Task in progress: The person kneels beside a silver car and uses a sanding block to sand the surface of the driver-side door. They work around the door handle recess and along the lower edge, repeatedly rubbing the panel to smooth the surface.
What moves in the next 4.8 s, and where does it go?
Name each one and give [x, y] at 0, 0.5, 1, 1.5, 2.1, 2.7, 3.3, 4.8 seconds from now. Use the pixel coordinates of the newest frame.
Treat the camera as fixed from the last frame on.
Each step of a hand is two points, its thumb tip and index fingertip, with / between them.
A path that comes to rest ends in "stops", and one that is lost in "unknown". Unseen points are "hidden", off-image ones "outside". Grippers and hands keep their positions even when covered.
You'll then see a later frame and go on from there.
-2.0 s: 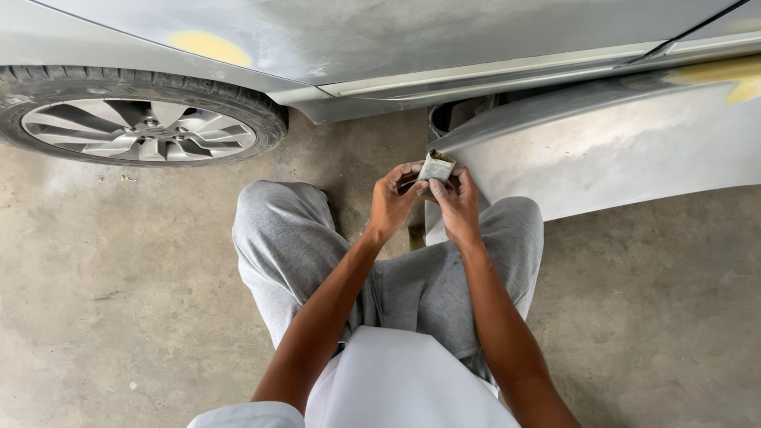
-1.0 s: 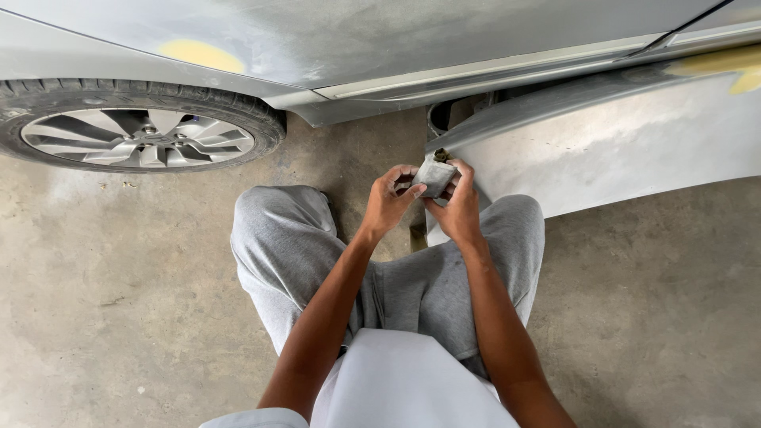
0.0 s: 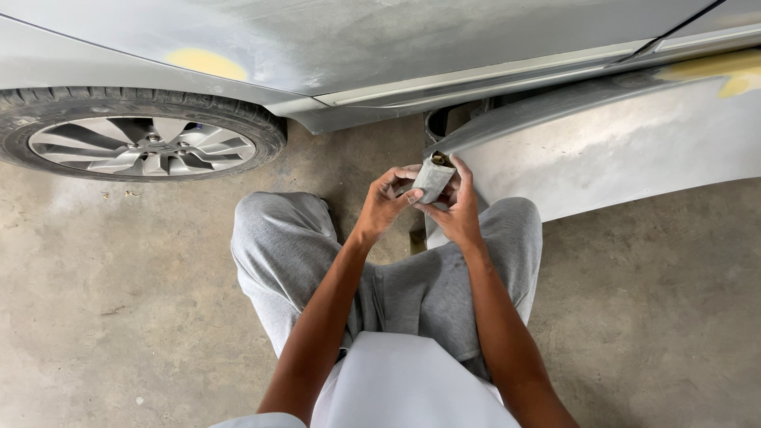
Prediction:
sanding block wrapped in sandpaper: [433, 178] [433, 169] [425, 188] [441, 187] [433, 186] [442, 178] [447, 179] [439, 193]
left hand: [419, 193]/[419, 180] [428, 203]/[422, 161] [430, 218]/[420, 163] [409, 206]/[416, 159] [377, 165]/[374, 156] [374, 165]/[370, 146] [374, 164]/[377, 154] [379, 168]/[382, 165]
right hand: [415, 204]/[452, 155] [424, 195]/[450, 154] [418, 219]/[435, 165] [429, 207]/[458, 158] [422, 207]/[451, 157] [445, 193]/[473, 151] [461, 190]/[486, 151] [437, 212]/[469, 175]

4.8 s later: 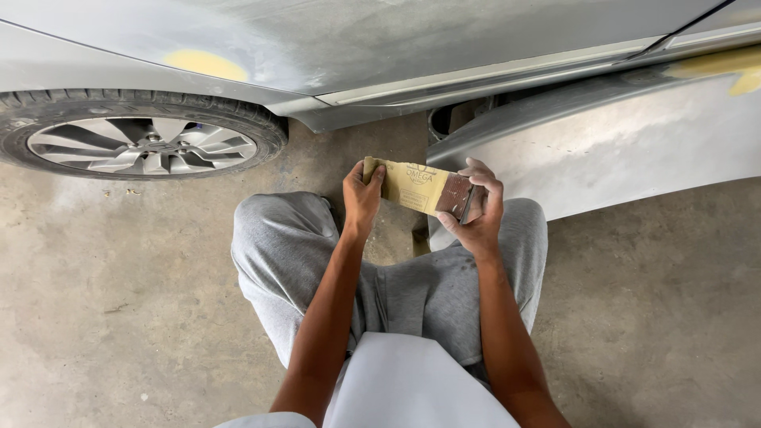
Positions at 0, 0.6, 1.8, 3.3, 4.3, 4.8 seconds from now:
sanding block wrapped in sandpaper: [442, 193] [442, 204] [442, 200] [409, 184] [406, 180] [413, 183]
left hand: [382, 166]/[384, 164] [391, 186]/[431, 186] [425, 190]/[437, 180] [427, 197]/[411, 159] [415, 180]/[407, 154] [419, 188]/[410, 151]
right hand: [440, 212]/[473, 175] [424, 202]/[443, 172] [423, 222]/[452, 174] [427, 197]/[428, 185] [422, 200]/[428, 182] [420, 198]/[426, 182]

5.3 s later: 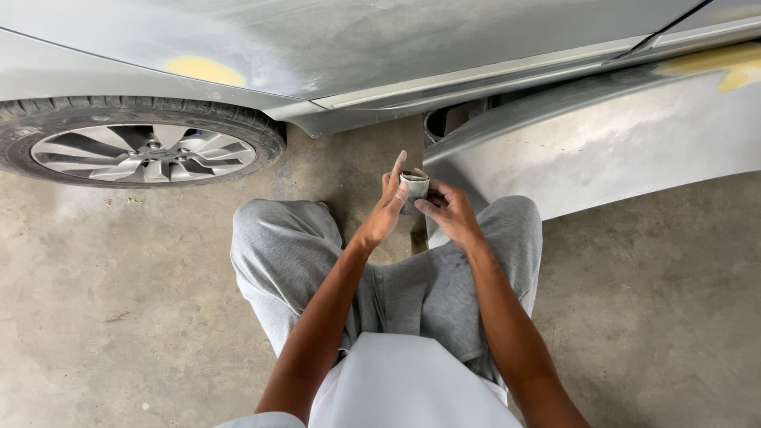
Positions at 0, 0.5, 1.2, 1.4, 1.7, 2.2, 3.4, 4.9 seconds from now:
sanding block wrapped in sandpaper: [414, 189] [400, 196] [406, 202] [404, 207] [418, 193] [413, 197] [462, 161] outside
left hand: [404, 183]/[400, 155] [412, 198]/[408, 180] [389, 182]/[413, 179] [396, 187]/[415, 182] [425, 236]/[414, 168] [419, 226]/[416, 173] [411, 181]/[409, 153] [406, 175]/[403, 160]
right hand: [417, 206]/[417, 190] [411, 204]/[404, 199] [416, 207]/[415, 208] [414, 216]/[415, 215] [435, 193]/[432, 195] [428, 195]/[425, 195] [467, 168]/[469, 171] outside

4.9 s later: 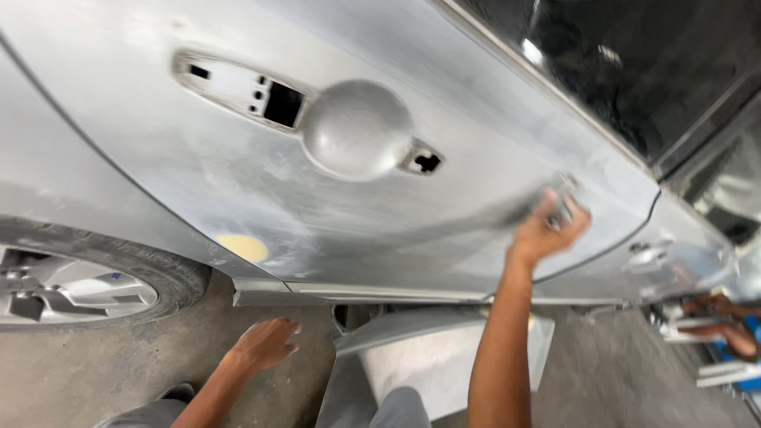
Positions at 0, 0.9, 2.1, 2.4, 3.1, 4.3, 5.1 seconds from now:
sanding block wrapped in sandpaper: [560, 202] [399, 195] [551, 191] [376, 186] [548, 197] [534, 184] [467, 188]
left hand: [296, 350]/[294, 332] [305, 357]/[305, 340] [316, 308]/[322, 291] [301, 273]/[303, 256] [299, 276]/[304, 253] [297, 276]/[303, 255] [293, 281]/[299, 260]
right hand: [551, 182]/[564, 193] [384, 207]/[399, 207] [539, 178]/[553, 186] [375, 200]/[389, 198] [532, 188]/[547, 197] [524, 184]/[538, 186] [450, 203]/[463, 198]

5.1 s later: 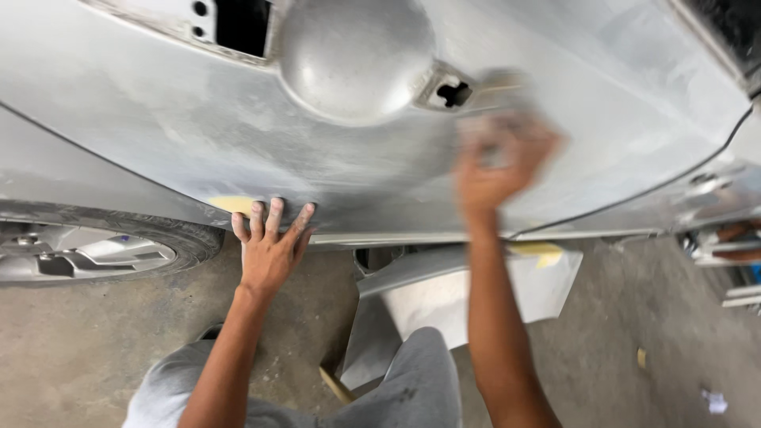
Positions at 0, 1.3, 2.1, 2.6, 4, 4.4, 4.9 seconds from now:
sanding block wrapped in sandpaper: [495, 119] [536, 122] [437, 133] [364, 136] [513, 128] [535, 108] [431, 141]
right hand: [474, 137]/[490, 131] [521, 118]/[534, 127] [424, 145]/[440, 140] [366, 157]/[381, 158] [483, 144]/[500, 143] [515, 115]/[526, 121] [448, 139]/[462, 134]

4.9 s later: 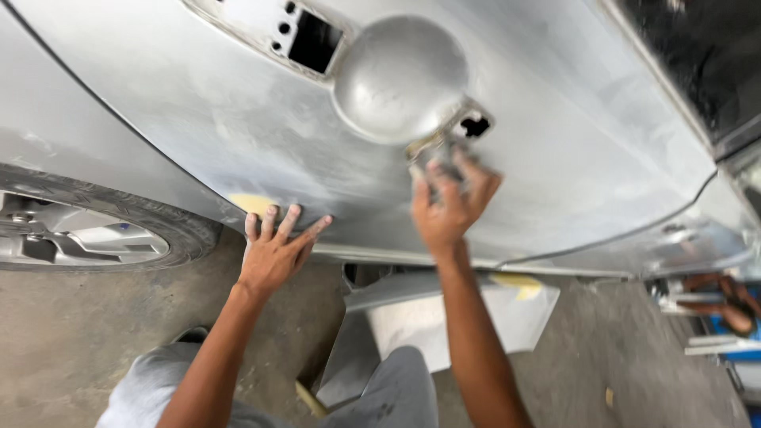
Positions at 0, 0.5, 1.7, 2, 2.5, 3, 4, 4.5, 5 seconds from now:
sanding block wrapped in sandpaper: [435, 163] [565, 144] [530, 176] [482, 145] [517, 158] [533, 159] [576, 186] [574, 190] [581, 183]
right hand: [452, 162]/[465, 159] [523, 136]/[543, 144] [523, 181]/[524, 179] [484, 161]/[480, 162] [511, 167]/[504, 165] [524, 162]/[518, 160] [563, 184]/[570, 177] [565, 183]/[567, 178] [569, 177]/[575, 167]

